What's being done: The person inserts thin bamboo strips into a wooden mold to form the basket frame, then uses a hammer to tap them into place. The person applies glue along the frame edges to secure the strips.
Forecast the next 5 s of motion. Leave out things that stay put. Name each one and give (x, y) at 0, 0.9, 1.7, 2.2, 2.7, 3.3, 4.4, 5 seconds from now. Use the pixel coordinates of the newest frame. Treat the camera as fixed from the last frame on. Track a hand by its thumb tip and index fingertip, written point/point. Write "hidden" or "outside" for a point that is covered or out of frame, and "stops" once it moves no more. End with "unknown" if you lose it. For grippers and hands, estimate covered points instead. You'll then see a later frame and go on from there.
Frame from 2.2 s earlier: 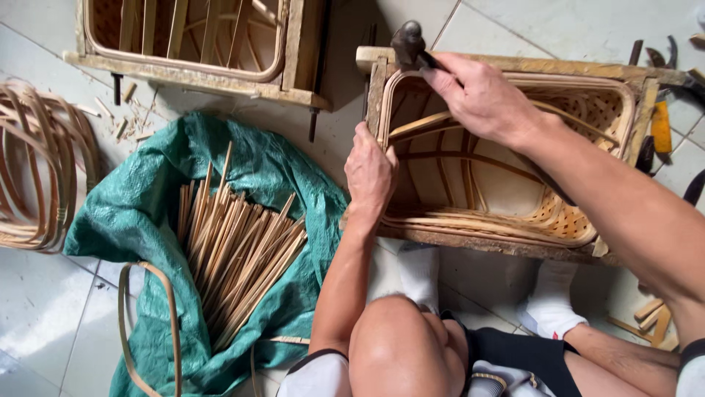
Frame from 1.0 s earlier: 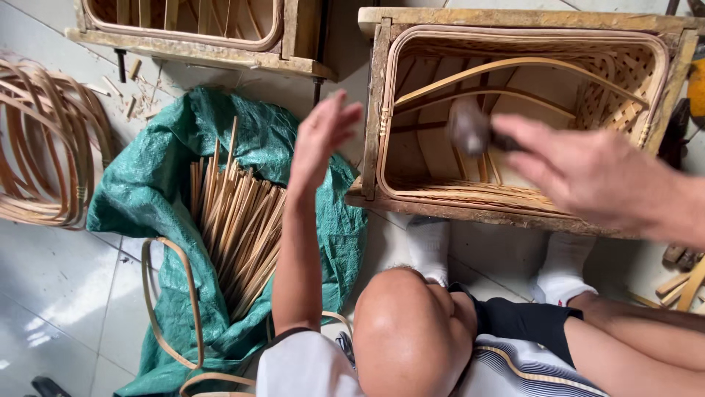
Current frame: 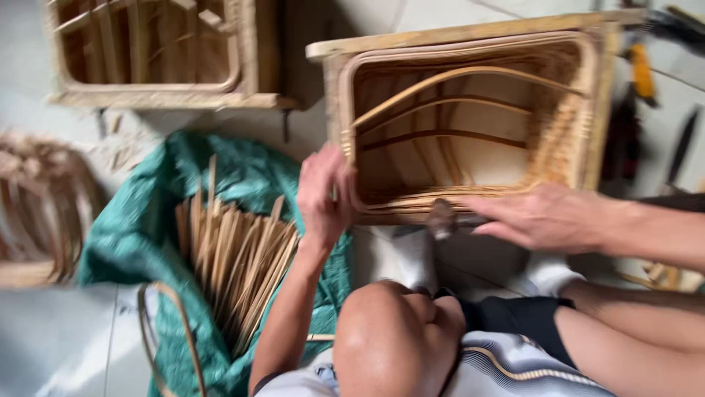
hammer: (476, 218) (630, 152) (605, 53) (551, 43) (611, 238) (584, 237) (592, 233) (592, 233)
left hand: (356, 176)/(346, 155) (477, 235)/(485, 196) (475, 230)/(480, 188) (476, 232)/(477, 198) (475, 230)/(470, 209) (474, 236)/(474, 196) (409, 171)/(388, 139) (346, 171)/(317, 157)
right hand: (491, 232)/(468, 196) (632, 164)/(620, 149) (610, 53)/(606, 68) (569, 58)/(550, 47) (617, 252)/(618, 221) (592, 258)/(581, 219) (665, 208)/(664, 207) (619, 353)/(573, 313)

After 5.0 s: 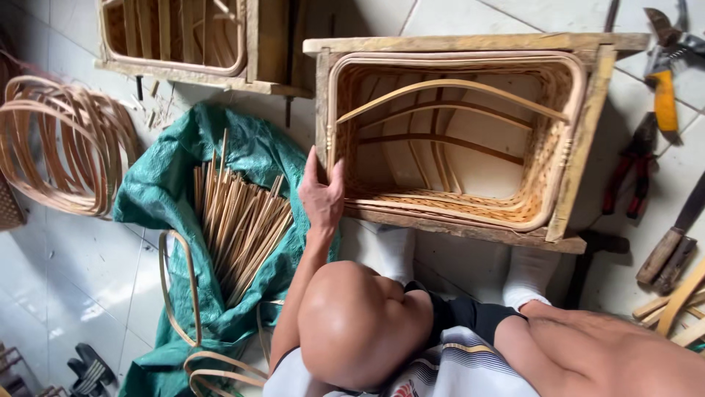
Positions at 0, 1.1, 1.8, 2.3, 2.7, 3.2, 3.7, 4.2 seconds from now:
long bamboo strip: hidden (424, 116) (438, 134) (435, 138) (464, 135) stops
short bamboo strip: outside outside outside outside outside (695, 152) (571, 123) (560, 126)
left hand: (340, 163)/(316, 145) (336, 159)/(310, 142) (329, 169)/(326, 145) (329, 171)/(295, 150) (397, 195)/(371, 155) (458, 234)/(463, 203) (458, 232)/(455, 212) (480, 140)/(477, 117)
right hand: (555, 375)/(518, 329) (351, 118)/(332, 102) (351, 153)/(337, 148) (474, 135)/(471, 118) outside outside (587, 68)/(608, 38) (557, 72)/(573, 39)

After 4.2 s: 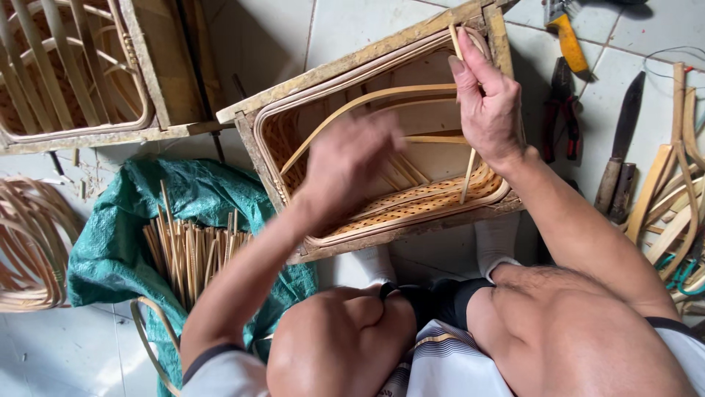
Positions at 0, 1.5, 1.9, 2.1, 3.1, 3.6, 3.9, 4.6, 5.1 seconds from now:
short bamboo strip: (471, 116) (463, 120) (464, 112) (454, 117) (467, 126) (463, 121) (475, 112) stops
short bamboo strip: hidden hidden hidden hidden hidden hidden hidden (418, 138) (402, 133)
left hand: (402, 146)/(393, 125) (345, 85)/(321, 50) (354, 71)/(325, 19) (379, 67)/(351, 12) (402, 65)/(359, 54) (402, 64)/(359, 50) (400, 63)/(352, 54) (393, 250)/(381, 197) (379, 249)/(375, 227)
right hand: (454, 65)/(459, 30) (440, 71)/(443, 40) (440, 66)/(443, 34) (431, 69)/(430, 39) (437, 81)/(434, 56) (455, 73)/(450, 49) unknown

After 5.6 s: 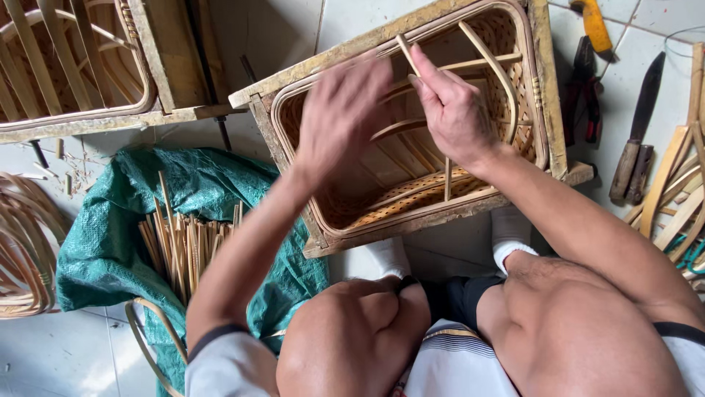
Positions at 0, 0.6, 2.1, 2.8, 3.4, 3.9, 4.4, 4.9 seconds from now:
short bamboo strip: (441, 110) (447, 126) (477, 82) stops
short bamboo strip: hidden hidden hidden hidden hidden outside (404, 101) (419, 101)
left hand: (385, 118)/(387, 81) (371, 70)/(404, 33) (399, 237)/(399, 207) (394, 225)/(390, 198) (395, 226)/(389, 199) (413, 227)/(404, 194) (408, 219)/(396, 198) (410, 222)/(397, 193)
right hand: (418, 85)/(415, 50) (414, 90)/(402, 69) outside (681, 220)/(686, 226) (577, 257)/(576, 248) (645, 87)/(631, 94) (381, 33)/(375, 7) (409, 26)/outside

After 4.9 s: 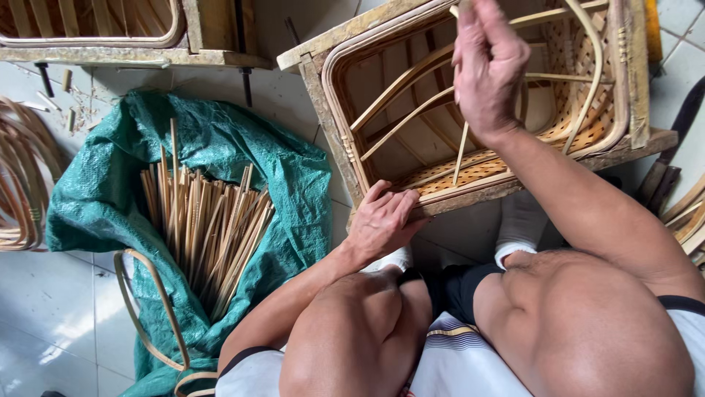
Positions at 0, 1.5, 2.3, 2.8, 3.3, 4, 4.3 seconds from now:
short bamboo strip: hidden hidden hidden hidden (442, 92) (427, 97) (431, 104)
left hand: (424, 220)/(416, 189) (373, 40)/(413, 2) (394, 228)/(390, 190) (406, 224)/(403, 195) (417, 217)/(413, 187) (325, 83)/(304, 51) (368, 41)/(378, 2)
right hand: (463, 16)/outside (405, 43)/(403, 34) outside outside (429, 42)/(427, 1) (405, 46)/(397, 15) (404, 56)/(399, 27)

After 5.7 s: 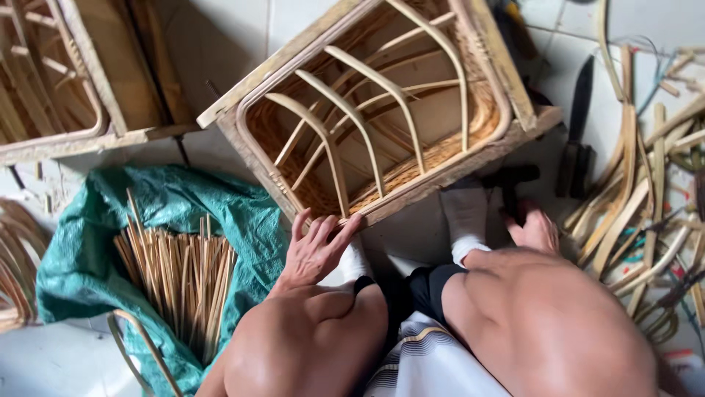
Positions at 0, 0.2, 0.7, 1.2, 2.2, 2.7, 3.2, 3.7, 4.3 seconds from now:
hammer: (513, 205) (558, 217) (483, 198) (570, 180) (328, 236) (250, 183) (229, 82) (248, 69) (282, 35)
left hand: (345, 249)/(360, 208) (341, 284)/(348, 213) (346, 283)/(345, 209) (301, 219)/(261, 191) (276, 212)/(290, 188) (278, 214)/(293, 190) (235, 178)/(227, 162) (250, 121)/(210, 108) (214, 26)/(225, 41)
right hand: (511, 219)/(523, 208) (548, 220)/(561, 213) (502, 206)/(489, 175) (566, 191)/(570, 179) (362, 247)/(337, 219) (282, 193)/(265, 169) (272, 91)/(259, 71) (275, 70)/(267, 57) (316, 51)/(296, 28)

